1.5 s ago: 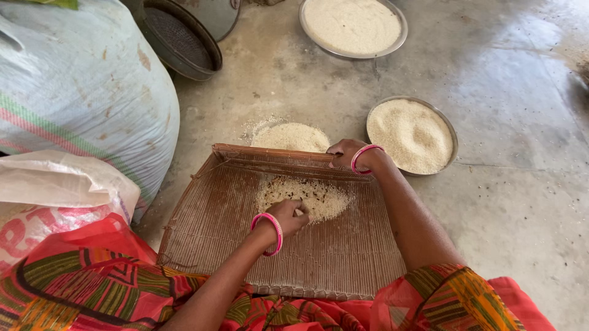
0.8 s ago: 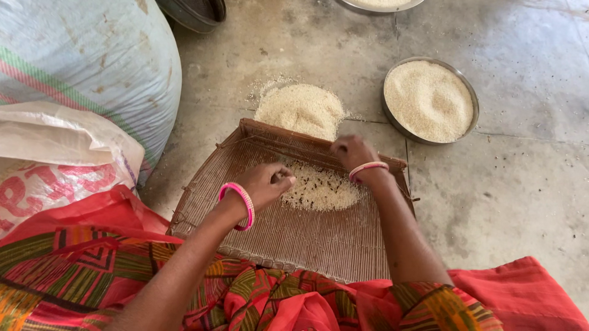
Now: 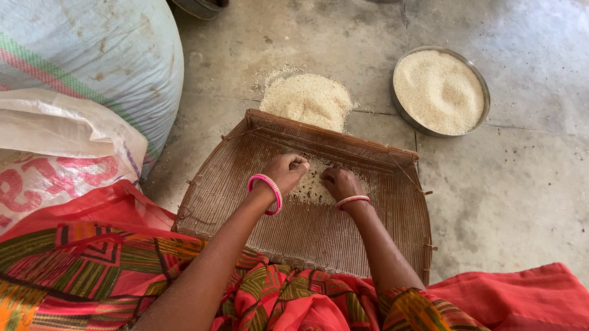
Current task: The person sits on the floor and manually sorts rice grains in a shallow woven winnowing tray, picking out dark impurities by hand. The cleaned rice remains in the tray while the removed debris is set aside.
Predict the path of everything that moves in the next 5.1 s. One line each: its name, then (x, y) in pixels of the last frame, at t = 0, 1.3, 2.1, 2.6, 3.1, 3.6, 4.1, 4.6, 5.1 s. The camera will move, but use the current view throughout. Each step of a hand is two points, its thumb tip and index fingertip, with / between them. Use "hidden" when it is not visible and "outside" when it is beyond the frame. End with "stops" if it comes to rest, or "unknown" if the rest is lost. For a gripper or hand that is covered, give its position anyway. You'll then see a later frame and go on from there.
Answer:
left hand: (307, 166)/(303, 169) (309, 173)/(306, 177) (301, 179)/(297, 177) (298, 188)/(294, 178) (309, 194)/(302, 181) (302, 183)/(302, 184) (299, 179)/(299, 173) stops
right hand: (324, 181)/(324, 177) (324, 177)/(325, 173) (325, 174)/(326, 172) (324, 166)/(325, 173) (312, 175)/(314, 171) (326, 164)/(323, 168) (327, 161)/(323, 167) (314, 172)/(315, 173) (310, 181)/(311, 179)

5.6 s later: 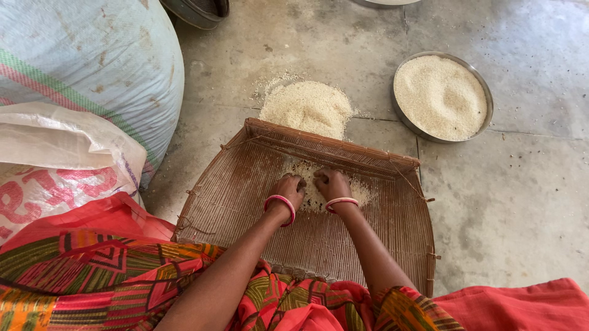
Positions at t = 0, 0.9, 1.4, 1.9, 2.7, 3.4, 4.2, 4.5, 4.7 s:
left hand: (301, 190)/(302, 186) (300, 189)/(301, 185) (300, 189)/(301, 185) (300, 188)/(302, 184) (305, 200)/(304, 197) (307, 193)/(301, 196) (313, 178)/(308, 176) (309, 167)/(306, 164) (310, 163)/(307, 161)
right hand: (316, 182)/(317, 177) (320, 177)/(319, 174) (325, 176)/(324, 176) (320, 175)/(319, 176) (323, 187)/(320, 182) (319, 186)/(322, 186) (316, 176)/(310, 182) (316, 185)/(311, 185) (316, 188)/(313, 189)

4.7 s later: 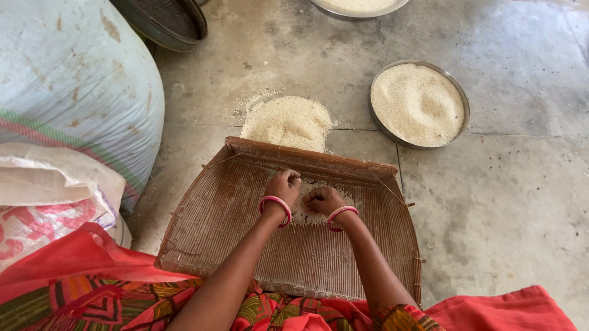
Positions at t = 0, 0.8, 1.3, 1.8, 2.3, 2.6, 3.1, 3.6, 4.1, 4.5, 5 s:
woven winnowing tray: (294, 222) (292, 239) (301, 230) (300, 226) (301, 223) (304, 226) (309, 227) (311, 227) (318, 186) (306, 228) (287, 214)
left hand: (300, 178)/(297, 176) (319, 174)/(313, 163) (322, 176)/(316, 176) (315, 168)/(310, 164) (312, 170)/(308, 165) (313, 170)/(308, 165) (314, 169)/(309, 163) (321, 170)/(306, 167) (330, 95)/(305, 90) (316, 127)/(279, 121) (289, 130)/(250, 128)
right hand: (308, 202)/(305, 202) (386, 164)/(380, 161) (334, 175)/(333, 168) (340, 164)/(333, 152) (338, 164)/(337, 162) (339, 165)/(338, 160) (340, 164)/(337, 156) (359, 169)/(342, 161) (373, 125)/(367, 90) (350, 312)/(365, 315) (361, 257)/(352, 222)

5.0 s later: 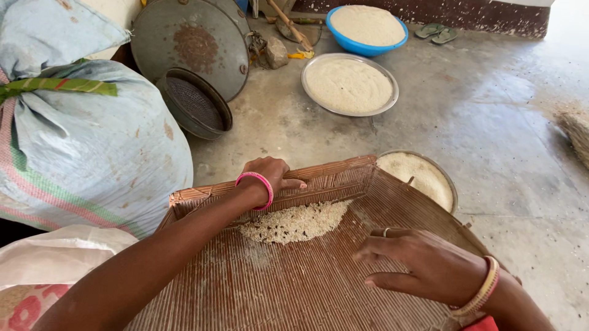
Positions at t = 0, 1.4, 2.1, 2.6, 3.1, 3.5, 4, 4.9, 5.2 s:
woven winnowing tray: (308, 253) (293, 240) (326, 250) (296, 260) (293, 303) (317, 294) (275, 298) (274, 291) (274, 291)
left hand: (303, 188)/(273, 188) (278, 165)/(246, 168) (305, 160)/(284, 156) (302, 178)/(282, 171) (332, 218)/(310, 207) (359, 208)/(339, 193) (310, 204)/(296, 201) (296, 231)/(295, 231) (275, 249)/(291, 237)
right hand: (367, 282)/(358, 258) (383, 318)/(384, 311) (511, 225)/(522, 220) (347, 208)/(345, 189) (357, 205)/(362, 203) (385, 195)/(386, 195) (323, 240)/(315, 235) (342, 232)/(337, 228) (326, 241)/(324, 236)

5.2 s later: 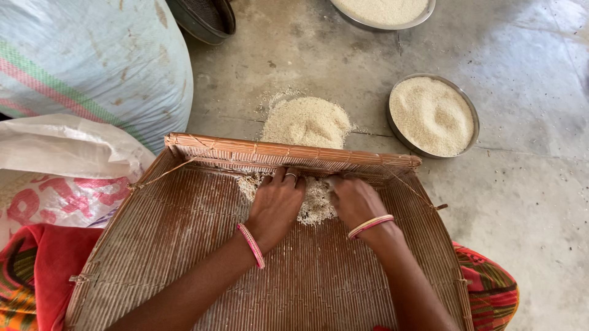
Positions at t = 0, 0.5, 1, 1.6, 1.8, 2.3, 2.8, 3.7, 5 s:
left hand: (275, 194)/(295, 183) (288, 181)/(299, 179) (303, 211)/(301, 204) (298, 199)/(298, 192) (299, 195)/(300, 189) (299, 171)/(308, 187) (281, 159)/(292, 169) (279, 156)/(289, 166) (275, 162)/(285, 170)
right hand: (333, 192)/(331, 186) (333, 190)/(327, 182) (317, 202)/(315, 198) (319, 201)/(318, 197) (321, 202)/(323, 204) (322, 193)/(330, 192) (286, 210)/(285, 198) (331, 206)/(332, 205) (333, 193)/(335, 191)

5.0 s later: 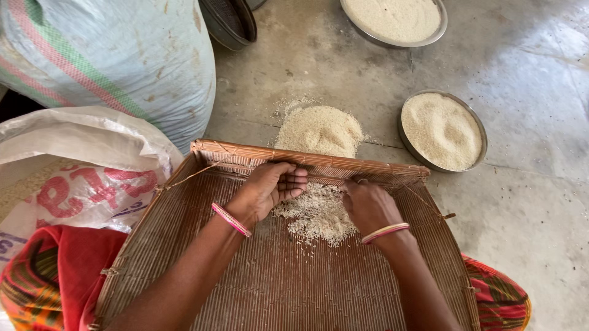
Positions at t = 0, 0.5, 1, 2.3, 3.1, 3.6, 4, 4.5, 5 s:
left hand: (292, 165)/(301, 173) (292, 159)/(300, 164) (291, 146)/(297, 153) (292, 149)/(297, 156) stops
right hand: (347, 198)/(348, 196) (333, 180)/(322, 174) (304, 191)/(291, 182) (312, 193)/(314, 193) (313, 198)/(315, 200) (300, 213)/(301, 208) (320, 190)/(322, 189) (313, 201)/(317, 200) (307, 207)/(309, 206)

